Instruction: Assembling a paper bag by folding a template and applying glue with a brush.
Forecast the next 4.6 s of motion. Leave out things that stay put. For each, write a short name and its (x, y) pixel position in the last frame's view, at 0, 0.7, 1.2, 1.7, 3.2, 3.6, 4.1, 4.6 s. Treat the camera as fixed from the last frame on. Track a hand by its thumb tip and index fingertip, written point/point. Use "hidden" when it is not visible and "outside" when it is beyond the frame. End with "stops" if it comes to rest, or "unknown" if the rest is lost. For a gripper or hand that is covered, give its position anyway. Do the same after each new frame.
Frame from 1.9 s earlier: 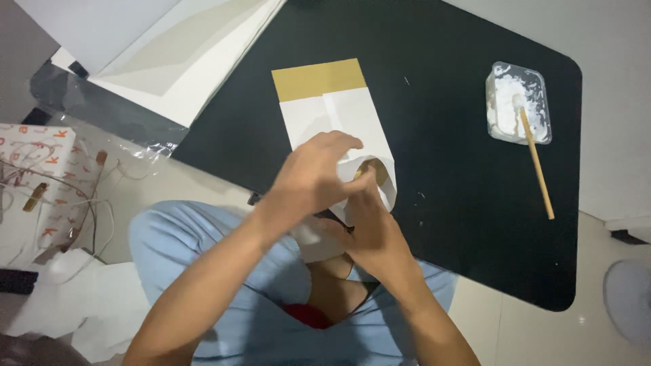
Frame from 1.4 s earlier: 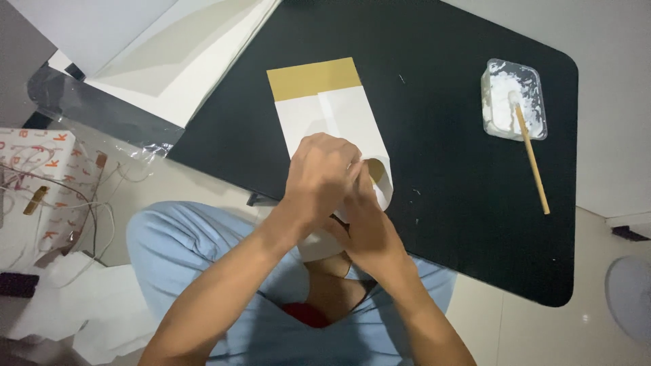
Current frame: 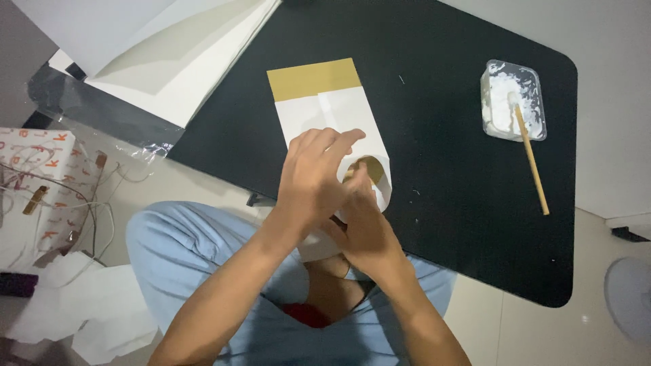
white paper bag with gold band: (329, 125) (324, 130) (325, 129) (326, 136) (324, 146) (328, 150) (334, 152) (331, 145)
left hand: (360, 164)/(363, 133) (312, 181)/(323, 149) (316, 175)/(324, 154) (312, 175)/(320, 155) (340, 214)/(340, 176) (337, 209)/(339, 201) (317, 175)/(325, 170) (339, 166)/(338, 167)
right hand: (315, 215)/(336, 177) (315, 188)/(346, 161) (376, 211)/(366, 184) (379, 175)/(374, 150) (351, 197)/(342, 171) (351, 218)/(373, 167) (398, 208)/(405, 200) (372, 217)/(363, 182)

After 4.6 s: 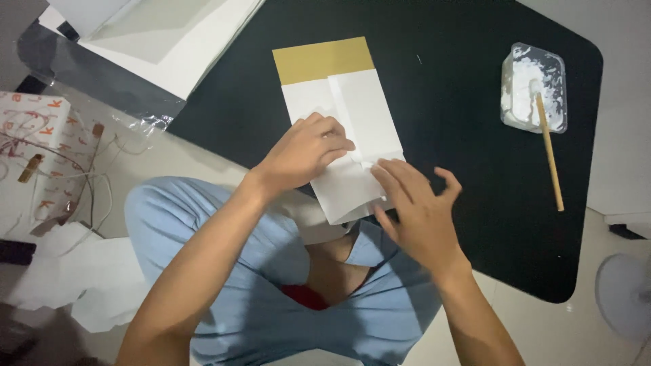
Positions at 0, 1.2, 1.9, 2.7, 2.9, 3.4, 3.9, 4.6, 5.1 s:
white paper bag with gold band: (342, 127) (340, 122) (341, 121) (336, 113) (336, 115) (332, 115) (334, 114) (331, 113) (328, 110)
left hand: (348, 150)/(347, 152) (356, 154)/(351, 122) (352, 153)/(350, 118) (337, 149)/(348, 152) (338, 150)/(350, 150) (345, 139)/(351, 148) (346, 146)/(357, 150) (339, 133)/(354, 136) (339, 138)/(351, 143)
right hand: (379, 205)/(373, 169) (372, 190)/(367, 184) (380, 222)/(380, 203) (341, 215)/(355, 183) (335, 217)/(347, 185) (324, 210)/(337, 194) (335, 217)/(338, 190) (336, 211)/(344, 181) (326, 207)/(338, 157)

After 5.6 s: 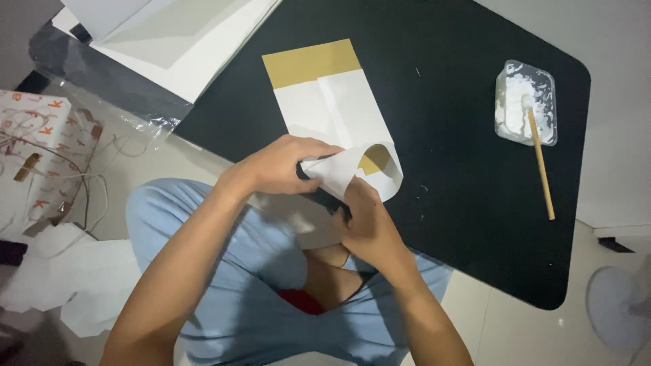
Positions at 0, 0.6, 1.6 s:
left hand: (321, 181)/(345, 146) (316, 164)/(333, 149) (312, 165)/(327, 151)
right hand: (338, 210)/(340, 182) (431, 170)/(423, 141) (380, 176)/(370, 152)

